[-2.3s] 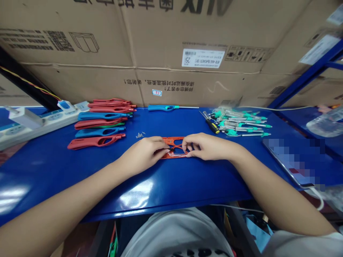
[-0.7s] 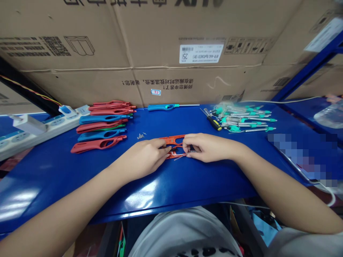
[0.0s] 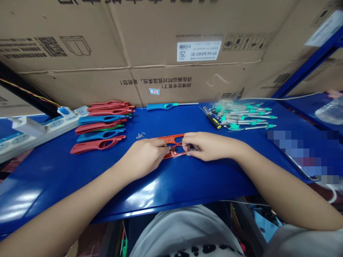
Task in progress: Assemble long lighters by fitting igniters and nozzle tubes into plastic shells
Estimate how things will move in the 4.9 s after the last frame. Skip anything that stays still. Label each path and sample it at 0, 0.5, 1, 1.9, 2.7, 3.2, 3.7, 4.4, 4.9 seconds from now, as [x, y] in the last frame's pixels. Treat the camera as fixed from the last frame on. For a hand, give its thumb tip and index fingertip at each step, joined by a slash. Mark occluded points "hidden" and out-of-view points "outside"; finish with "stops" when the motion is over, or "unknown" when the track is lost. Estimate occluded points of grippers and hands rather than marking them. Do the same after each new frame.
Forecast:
left hand: [167, 152]/[167, 155] [169, 161]/[173, 153] [173, 157]/[179, 148] [171, 158]/[178, 153] [172, 158]/[180, 156] [171, 158]/[183, 156] [171, 158]/[183, 157] [168, 157]/[182, 157] [170, 155]/[180, 152]
right hand: [192, 153]/[188, 154] [192, 154]/[191, 152] [184, 149]/[186, 151] [188, 153]/[188, 153] [192, 152]/[190, 154] [192, 149]/[189, 154] [189, 150]/[192, 149] [188, 150]/[193, 150] [191, 145]/[190, 143]

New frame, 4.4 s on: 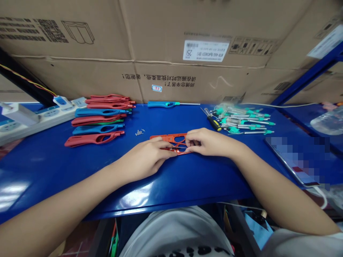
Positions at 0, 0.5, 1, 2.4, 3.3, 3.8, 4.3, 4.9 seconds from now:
green plastic trigger: hidden hidden hidden [197, 136] [200, 139] [196, 138] [180, 147] [177, 148]
left hand: [168, 156]/[181, 157] [170, 154]/[179, 152] [170, 155]/[182, 152] [176, 160]/[180, 160] [177, 157]/[176, 155] [175, 155]/[176, 154] [174, 155]/[177, 147] [173, 153]/[173, 148]
right hand: [187, 151]/[192, 151] [192, 145]/[190, 143] [234, 117]/[230, 115] [200, 140]/[197, 133] [198, 130]/[196, 130] [204, 141]/[203, 141] [188, 148]/[188, 149] [184, 149]/[184, 151]

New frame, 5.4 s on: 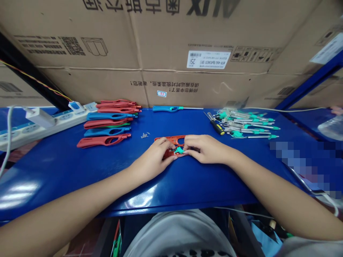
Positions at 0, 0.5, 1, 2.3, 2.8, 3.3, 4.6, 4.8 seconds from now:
red lighter shell half with metal nozzle tube: [180, 153] [179, 153] [178, 153] [181, 153] [181, 152] [182, 154] [192, 152] [191, 153]
green plastic trigger: [180, 151] [179, 151] [178, 150] [179, 152] [179, 153] [180, 156] [189, 151] [189, 152]
right hand: [186, 152]/[187, 154] [186, 153]/[187, 155] [185, 153]/[187, 156] [184, 156]/[182, 149] [184, 156]/[182, 151] [192, 156]/[195, 155] [203, 153]/[207, 153] [216, 128]/[215, 130]

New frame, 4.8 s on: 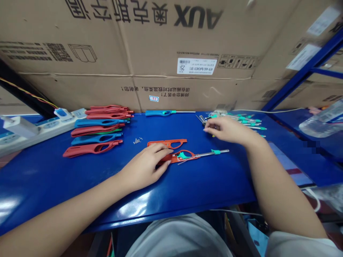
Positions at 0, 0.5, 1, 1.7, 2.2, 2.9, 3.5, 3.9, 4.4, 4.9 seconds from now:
small silver and white igniter part: hidden hidden hidden [228, 118] [175, 149] [176, 152] stops
left hand: [169, 162]/[175, 154] [170, 163]/[179, 158] [170, 163]/[178, 157] [169, 162]/[178, 156] [175, 157]/[179, 153] [175, 159]/[179, 159] [176, 162]/[179, 162] [177, 163]/[181, 162] [176, 160]/[174, 156] [176, 159]/[173, 155]
right hand: [208, 131]/[207, 133] [228, 127]/[225, 127] [229, 129]/[223, 125] [222, 120]/[220, 120] [175, 154]/[172, 152] [176, 158]/[172, 153] [178, 159]/[175, 158] [177, 158]/[177, 160] [177, 159]/[177, 150] [177, 159]/[177, 152]

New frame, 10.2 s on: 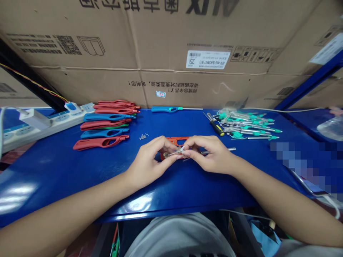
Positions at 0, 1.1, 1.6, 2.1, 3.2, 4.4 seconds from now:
small silver and white igniter part: [180, 151] [182, 150] [182, 151] [183, 153] [185, 158] [185, 158]
left hand: [181, 156]/[175, 155] [183, 157]/[183, 155] [182, 158]/[182, 157] [181, 159]/[184, 154] [183, 164]/[188, 158] [181, 165]/[187, 160]
right hand: [185, 153]/[184, 154] [186, 150]/[186, 152] [185, 154]/[187, 156] [186, 157]/[187, 158] [192, 160]/[190, 164] [190, 163]/[192, 164]

